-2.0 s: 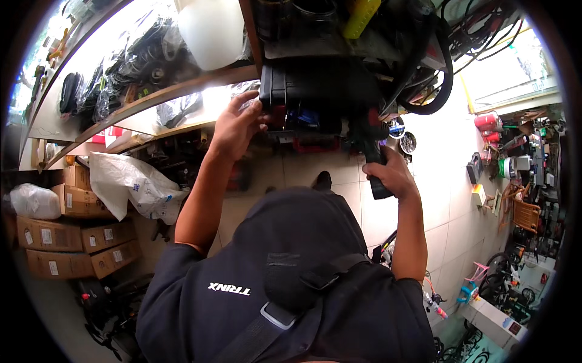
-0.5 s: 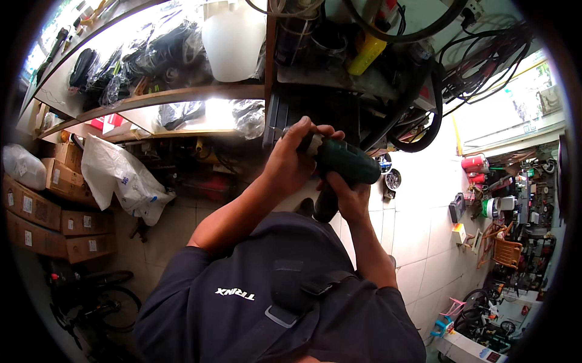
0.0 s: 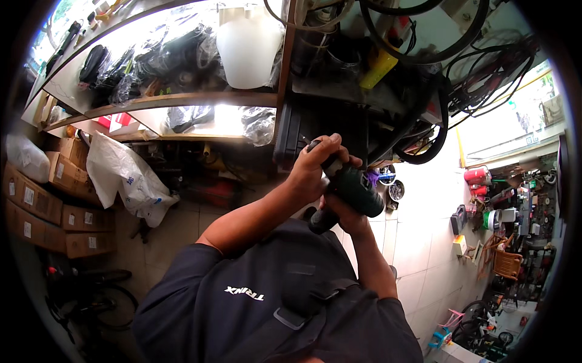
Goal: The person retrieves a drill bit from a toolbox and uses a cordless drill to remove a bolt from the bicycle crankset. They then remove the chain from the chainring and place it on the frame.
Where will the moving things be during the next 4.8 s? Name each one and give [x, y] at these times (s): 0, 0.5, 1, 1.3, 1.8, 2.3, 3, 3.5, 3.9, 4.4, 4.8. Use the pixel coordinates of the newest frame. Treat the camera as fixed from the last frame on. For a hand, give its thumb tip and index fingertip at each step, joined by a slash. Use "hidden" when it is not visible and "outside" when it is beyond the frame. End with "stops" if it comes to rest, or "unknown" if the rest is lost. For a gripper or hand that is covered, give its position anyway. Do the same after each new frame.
teal cordless drill: [351, 189] [365, 203] [375, 192] [378, 188] [389, 178] [412, 136] [412, 149] [432, 162] [442, 172] [483, 199] [491, 182]
black toolbox with red latches: [318, 129] [318, 129] [318, 129] [318, 129] [341, 143] [337, 138] [325, 136] [308, 206] [340, 213] [398, 225] [444, 202]
left hand: [331, 136]/[336, 151] [238, 136]/[258, 140] [250, 138]/[268, 146] [262, 153]/[274, 163] [256, 138]/[267, 154] [307, 141]/[306, 132] [268, 127]/[267, 117] [246, 179]/[248, 172] [282, 203]/[283, 192] [361, 234]/[350, 223] [410, 201]/[401, 195]
right hand: [326, 200]/[325, 193] [347, 213]/[347, 199] [359, 198]/[359, 186] [363, 191]/[363, 177] [371, 185]/[366, 170] [391, 138]/[385, 126] [379, 156]/[373, 144] [411, 184]/[402, 155] [424, 193]/[417, 159] [475, 213]/[469, 187] [480, 191]/[480, 177]

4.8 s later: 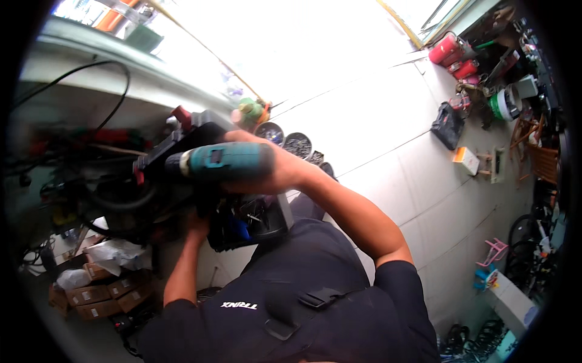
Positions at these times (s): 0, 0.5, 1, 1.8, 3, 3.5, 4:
teal cordless drill: [223, 163] [429, 72] [393, 66] [359, 118] [346, 113] stops
black toolbox with red latches: [236, 204] [310, 118] [314, 106] [311, 120] [312, 113] stops
blue plastic tool: [240, 227] [240, 227] [240, 227] [240, 227] [321, 122] stops
small clear plastic bag: hidden [342, 83] [342, 83] [342, 83] [320, 101] [329, 111] [329, 111]
left hand: [210, 211]/[204, 205] [295, 140]/[294, 138] [308, 129]/[305, 130] [310, 139]/[308, 141] [287, 107]/[277, 109] stops
right hand: [233, 188]/[223, 150] [423, 85]/[410, 84] [393, 77]/[389, 77] [369, 114]/[360, 112] [337, 117]/[331, 117] [336, 122]/[330, 124] [326, 116]/[324, 115]

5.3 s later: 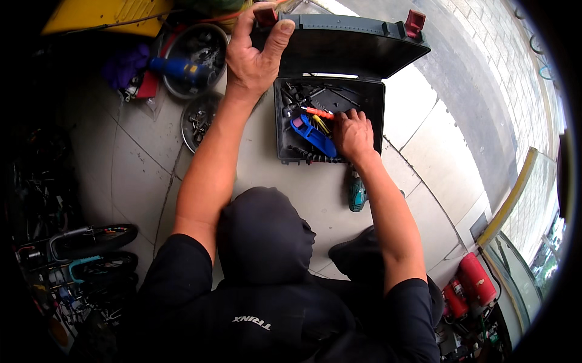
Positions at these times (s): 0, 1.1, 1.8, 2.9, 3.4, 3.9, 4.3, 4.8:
blue plastic tool: [314, 135] hidden hidden hidden hidden hidden hidden [339, 134]
orange flexible bit extension: [318, 113] [341, 119] [341, 119] [341, 119] [341, 119] [341, 119] [341, 119] [329, 95]
left hand: [294, 26]/[279, 8] [295, 25]/[280, 8] [293, 26]/[275, 11] [287, 27]/[269, 14] [288, 26]/[272, 13] [287, 24]/[271, 11] [285, 29]/[269, 18] [289, 25]/[272, 10]
right hand: [340, 124]/[340, 119] [301, 115]/[298, 101] [307, 133]/[304, 117] [308, 124]/[306, 100] [314, 130]/[324, 113] [315, 131]/[316, 115] [316, 127]/[314, 121] [340, 105]/[346, 82]

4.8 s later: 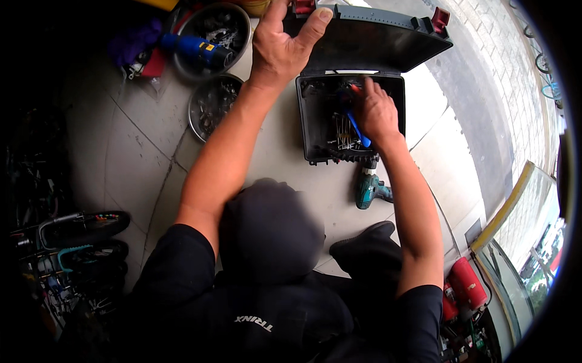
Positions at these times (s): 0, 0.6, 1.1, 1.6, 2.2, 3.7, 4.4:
blue plastic tool: [358, 129] [346, 103] [359, 101] stops
left hand: [332, 12]/outside [334, 12]/outside [330, 11]/outside [335, 11]/outside [333, 12]/outside [322, 123]/[320, 108] [338, 135]/[343, 122]
right hand: [357, 100]/[364, 79] [360, 138]/[366, 109] [355, 151]/[357, 130] [378, 124]/[374, 109] [352, 164]/[355, 157] [384, 109]/[373, 105] [400, 134]/[394, 139]

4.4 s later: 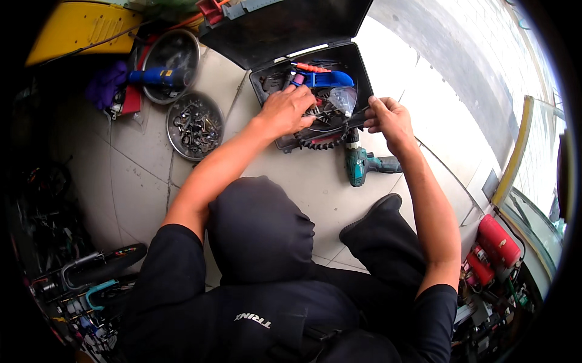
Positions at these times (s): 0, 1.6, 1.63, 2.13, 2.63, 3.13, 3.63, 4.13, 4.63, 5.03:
bunch of metal bits and keys: [322, 111] [324, 110] [325, 111] [324, 111] [326, 111] [328, 111] [310, 107] [303, 112] stops
left hand: [310, 118]/[311, 104] [324, 98]/[324, 94] [320, 101]/[322, 93] [314, 114]/[320, 96] [319, 115]/[323, 98] [316, 122]/[325, 99] [302, 112]/[307, 108] [295, 106]/[303, 108] [293, 103]/[304, 104] [295, 99]/[310, 106]
right hand: [371, 98]/[368, 106] [360, 139]/[351, 121] [357, 142]/[349, 122] [343, 146]/[340, 128] [343, 146]/[339, 128] [344, 147]/[339, 129] [350, 147]/[345, 127] [346, 133]/[342, 115] [338, 104]/[335, 99] [337, 96]/[333, 100]

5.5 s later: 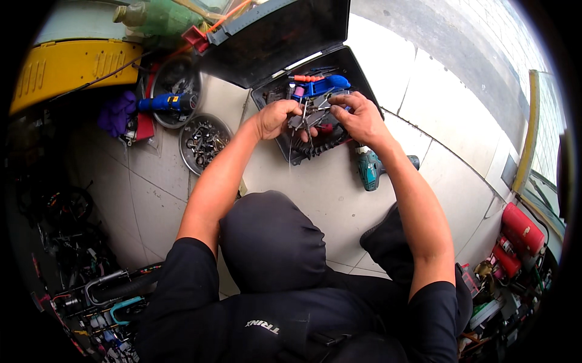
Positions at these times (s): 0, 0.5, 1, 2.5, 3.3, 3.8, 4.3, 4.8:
teal cordless drill: [369, 167] [369, 167] [369, 167] [369, 167] [369, 167] [368, 170] [373, 192] [333, 164]
bunch of metal bits and keys: [307, 121] [308, 122] [311, 122] [314, 123] [319, 128] stops
silver drill bit: [326, 108] [323, 113] [329, 111] [346, 96] [312, 98] [300, 116] [294, 109] [297, 102]
left hand: [301, 111]/[316, 118] [301, 113]/[315, 120] [301, 115]/[311, 116] [302, 119]/[302, 114] [309, 106]/[307, 97] [303, 115]/[293, 112] [284, 110]/[289, 106] [292, 106]/[297, 100]
right hand: [337, 110]/[334, 101] [335, 117]/[335, 109] [339, 115]/[339, 104] [359, 93]/[351, 89] [392, 167]/[388, 158] [388, 170]/[383, 150] [389, 192]/[382, 173] [372, 154]/[354, 144]

